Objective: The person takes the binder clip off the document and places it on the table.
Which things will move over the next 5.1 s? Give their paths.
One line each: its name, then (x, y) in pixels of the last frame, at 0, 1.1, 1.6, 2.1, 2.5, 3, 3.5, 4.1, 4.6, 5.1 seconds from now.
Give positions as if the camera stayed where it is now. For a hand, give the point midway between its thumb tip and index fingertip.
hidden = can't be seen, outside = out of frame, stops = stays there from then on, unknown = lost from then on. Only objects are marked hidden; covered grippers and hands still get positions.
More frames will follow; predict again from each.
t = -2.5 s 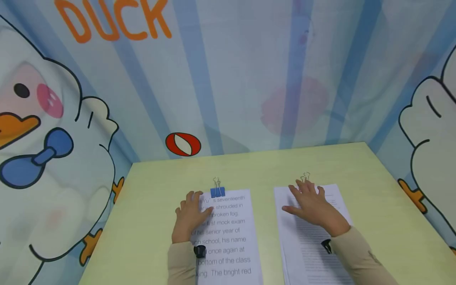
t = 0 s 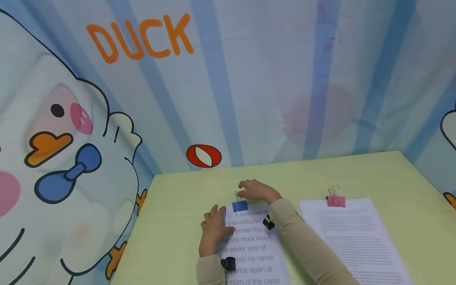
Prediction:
blue binder clip: (240, 205) (240, 207) (240, 207) (240, 207) (238, 202) (240, 201) (249, 202) (263, 205) (276, 211) (283, 217)
right hand: (237, 187) (232, 194) (232, 193) (233, 196) (233, 192) (234, 191) (244, 190) (260, 190) (271, 196) (277, 202)

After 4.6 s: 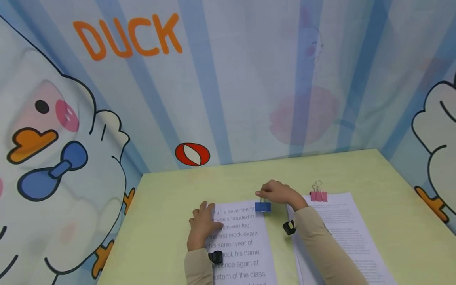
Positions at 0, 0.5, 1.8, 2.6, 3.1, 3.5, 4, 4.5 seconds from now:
blue binder clip: (263, 207) (269, 213) (274, 217) stops
left hand: (219, 209) (219, 208) (219, 208) (219, 207) (218, 200) (221, 196) (237, 193) (267, 205)
right hand: (258, 193) (264, 198) (268, 201) (269, 196) (288, 182) (306, 177) (308, 179) (309, 183)

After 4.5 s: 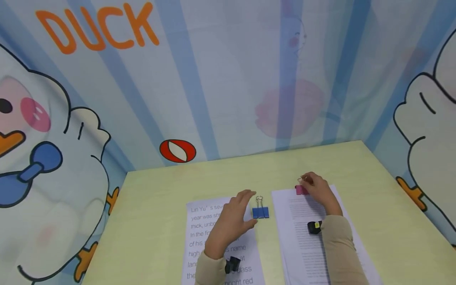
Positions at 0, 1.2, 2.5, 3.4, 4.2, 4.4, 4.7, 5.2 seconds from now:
pink binder clip: (303, 189) (303, 189) (304, 188) (302, 180) (312, 181) (317, 181) (326, 184) (341, 190)
left hand: (253, 201) (279, 233) stops
right hand: (295, 177) (296, 176) (296, 173) (296, 165) (304, 164) (308, 164) (318, 166) (330, 173)

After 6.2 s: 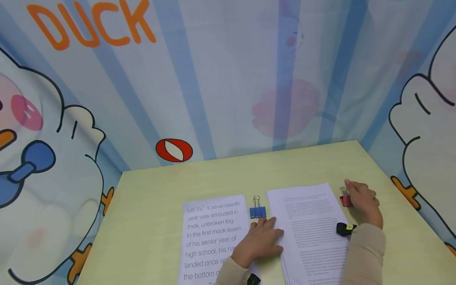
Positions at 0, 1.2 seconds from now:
left hand: (279, 233) (256, 209)
right hand: (339, 178) (319, 169)

